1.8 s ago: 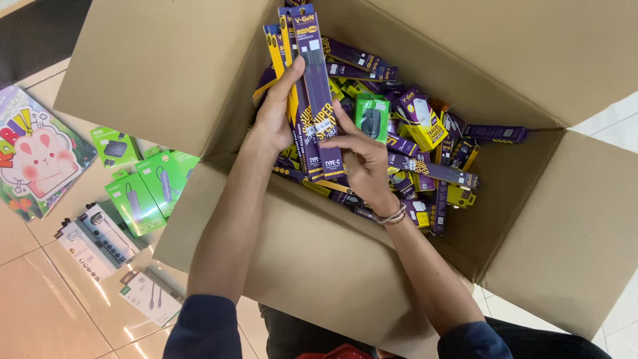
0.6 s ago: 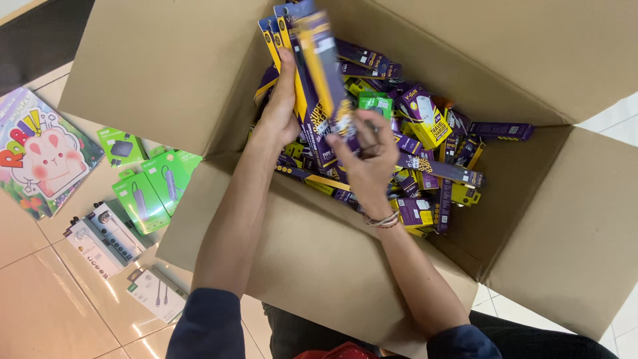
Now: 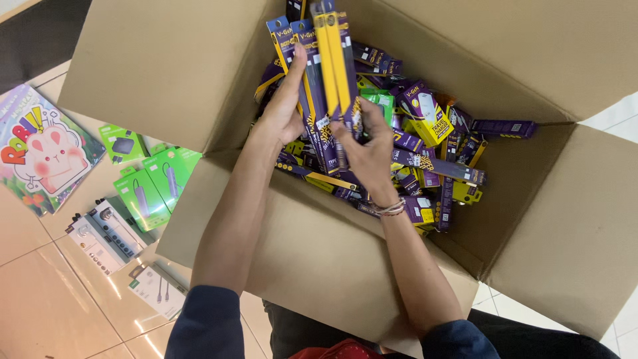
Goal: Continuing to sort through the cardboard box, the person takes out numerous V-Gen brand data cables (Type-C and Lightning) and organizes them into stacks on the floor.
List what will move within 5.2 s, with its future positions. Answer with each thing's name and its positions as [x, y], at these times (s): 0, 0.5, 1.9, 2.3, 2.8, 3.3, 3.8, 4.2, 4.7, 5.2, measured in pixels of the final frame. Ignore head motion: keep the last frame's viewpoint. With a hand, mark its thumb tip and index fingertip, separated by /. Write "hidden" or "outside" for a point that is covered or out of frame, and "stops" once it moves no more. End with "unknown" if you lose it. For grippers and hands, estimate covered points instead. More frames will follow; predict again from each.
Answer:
bundle of purple and yellow V-Gen cable boxes: [319, 95] [323, 90] [274, 79] [292, 81] [264, 72] [278, 77] [295, 85] [311, 83] [301, 70] [299, 78]
long purple V-Gen cable box: hidden hidden [311, 81] [349, 81] [278, 76] hidden hidden hidden hidden hidden
long purple V-Gen cable box: hidden hidden hidden hidden hidden hidden [356, 88] [326, 75] [298, 60] [303, 75]
long purple V-Gen cable box: [365, 55] [365, 55] [365, 55] [365, 55] [365, 55] [365, 55] [365, 55] [365, 55] [365, 55] [339, 62]
left hand: [301, 54]/[338, 66] [301, 53]/[334, 60] [277, 57]/[286, 46] [297, 72]/[302, 61] [263, 69]/[278, 51] [282, 72]/[290, 53] [303, 78]/[311, 69] [308, 76]/[321, 63] [335, 77]/[330, 70] [327, 74]/[326, 69]
right hand: [334, 127]/[347, 104] [330, 130]/[351, 100] [305, 115]/[297, 110] [352, 104]/[345, 97] [322, 76]/[311, 88] [298, 120]/[292, 117] [359, 106]/[355, 76] [331, 88]/[323, 58] [313, 94]/[309, 63] [353, 84]/[367, 67]

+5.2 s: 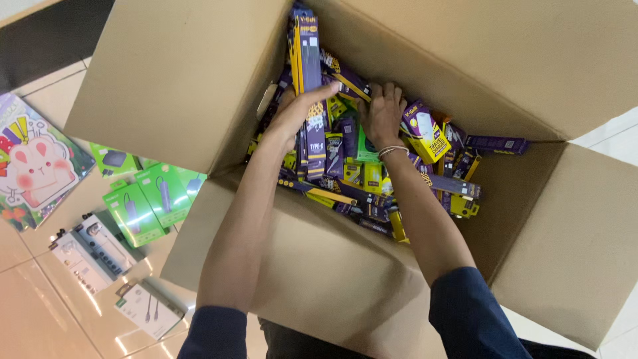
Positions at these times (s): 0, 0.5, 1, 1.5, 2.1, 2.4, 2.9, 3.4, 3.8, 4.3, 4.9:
bundle of purple and yellow V-Gen cable boxes: [309, 95] [310, 92] [323, 98] [310, 91] [316, 93] [319, 95] [324, 96] [330, 102] [288, 86] [286, 93] [275, 93]
long purple V-Gen cable box: [349, 80] [397, 78] [326, 104] [313, 96] [323, 102] [324, 102] [334, 92] hidden hidden hidden hidden
long purple V-Gen cable box: hidden hidden hidden [346, 101] [408, 95] [409, 93] [356, 103] [336, 106] [283, 83] [288, 95] [263, 93]
small purple accessory package: hidden hidden hidden hidden hidden hidden hidden hidden hidden [308, 125] [380, 130]
left hand: [340, 92]/[335, 86] [327, 72]/[331, 72] [312, 65]/[342, 104] [334, 76]/[331, 89] [340, 88]/[340, 90] [339, 87]/[339, 89] [349, 84]/[353, 88] [345, 96]/[346, 80] [287, 75]/[313, 71] [299, 86]/[304, 84] [267, 81]/[303, 76]
right hand: [356, 100]/[370, 84] [422, 71]/[441, 43] [349, 54]/[338, 36] [349, 110]/[353, 85] [439, 59]/[434, 66] [461, 46]/[430, 43] [403, 48]/[359, 53] [360, 38]/[355, 57] [352, 58]/[332, 54] [294, 156]/[310, 113] [387, 144]/[384, 125]

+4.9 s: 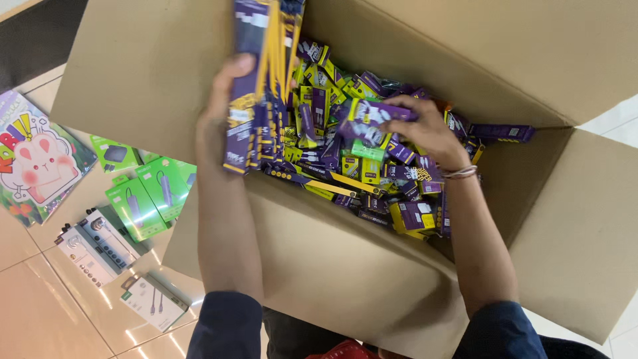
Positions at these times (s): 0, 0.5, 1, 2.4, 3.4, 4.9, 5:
bundle of purple and yellow V-Gen cable boxes: [259, 82] [263, 84] [289, 88] [434, 158] [430, 174] [425, 151] [421, 149]
long purple V-Gen cable box: [245, 82] [256, 87] [295, 95] hidden hidden hidden hidden
long purple V-Gen cable box: hidden hidden [365, 66] [444, 162] hidden hidden hidden
left hand: [249, 68]/[289, 64] [270, 79]/[283, 71] [307, 86]/[302, 59] [455, 162]/[433, 137] [461, 186]/[432, 160] [455, 121]/[442, 132] [454, 128]/[436, 131]
right hand: [381, 134]/[378, 115] [345, 89]/[347, 62] [370, 62]/[365, 57] [493, 146]/[497, 127] [457, 168]/[461, 134] [410, 180]/[431, 167] [422, 177]/[427, 166]

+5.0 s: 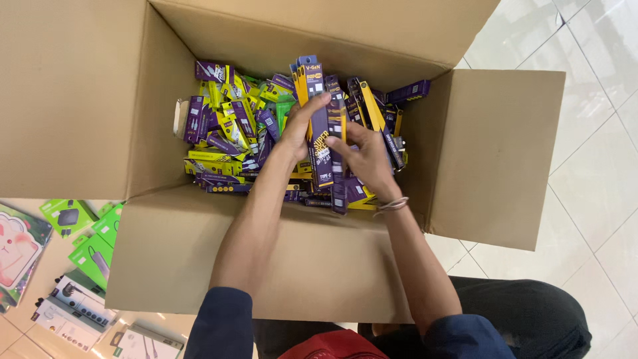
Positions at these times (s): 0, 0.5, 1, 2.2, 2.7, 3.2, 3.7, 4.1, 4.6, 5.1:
bundle of purple and yellow V-Gen cable boxes: [317, 125] [329, 127] [316, 116] [321, 128] [325, 123] [350, 170] [271, 325] outside outside [159, 355]
left hand: [336, 98]/[331, 106] [344, 102]/[342, 111] [324, 93]/[322, 94] [345, 110]/[329, 99] [343, 119]/[336, 99] [353, 156]/[355, 130] [277, 299]/[267, 263] outside outside outside/[143, 343]
right hand: [323, 148]/[326, 138] [348, 105]/[347, 94] [360, 154]/[380, 132] [345, 137]/[357, 107] [363, 121]/[350, 112] [374, 197]/[379, 151] outside/[275, 321] outside outside outside/[159, 337]

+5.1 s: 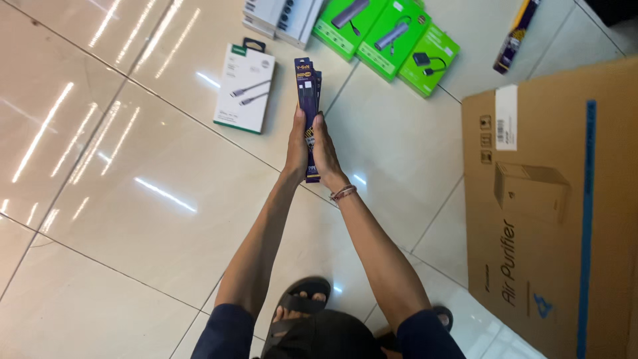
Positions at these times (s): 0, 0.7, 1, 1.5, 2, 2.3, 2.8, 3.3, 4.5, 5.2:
bundle of purple and yellow V-Gen cable boxes: [310, 120] [302, 109] [294, 95] [292, 94] [295, 102] [295, 103] [302, 108] [301, 108] [295, 106] [302, 103]
left hand: [309, 107]/[302, 93] [299, 97]/[304, 81] [281, 90]/[292, 76] [267, 110]/[289, 100] [297, 170]/[283, 162] [297, 169]/[284, 165] [298, 169]/[287, 160] [302, 172]/[292, 157] [297, 166]/[275, 129] [281, 142]/[283, 120]
right hand: [317, 108]/[318, 112] [324, 109]/[324, 102] [309, 81]/[313, 78] [296, 95]/[310, 84] [288, 128]/[311, 105] [296, 126]/[307, 112] [301, 121]/[313, 118] [302, 120]/[311, 117] [288, 113]/[306, 126] [303, 124]/[313, 124]

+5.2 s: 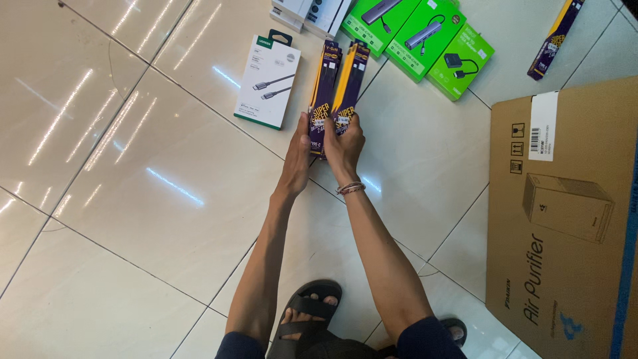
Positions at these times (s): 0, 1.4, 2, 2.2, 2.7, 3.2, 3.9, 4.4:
bundle of purple and yellow V-Gen cable boxes: [333, 98] [322, 100] [320, 97] [320, 96] [314, 86] [318, 89] [332, 79] [332, 79]
left hand: [306, 138]/[307, 115] [309, 169]/[308, 122] [317, 162]/[310, 121] [326, 159]/[307, 120] [314, 146]/[304, 116] [325, 132]/[319, 136] outside outside
right hand: [329, 120]/[338, 121] [331, 134]/[335, 108] [326, 141]/[331, 109] [326, 141]/[333, 111] [316, 117]/[322, 92] [353, 116]/[344, 124] outside outside

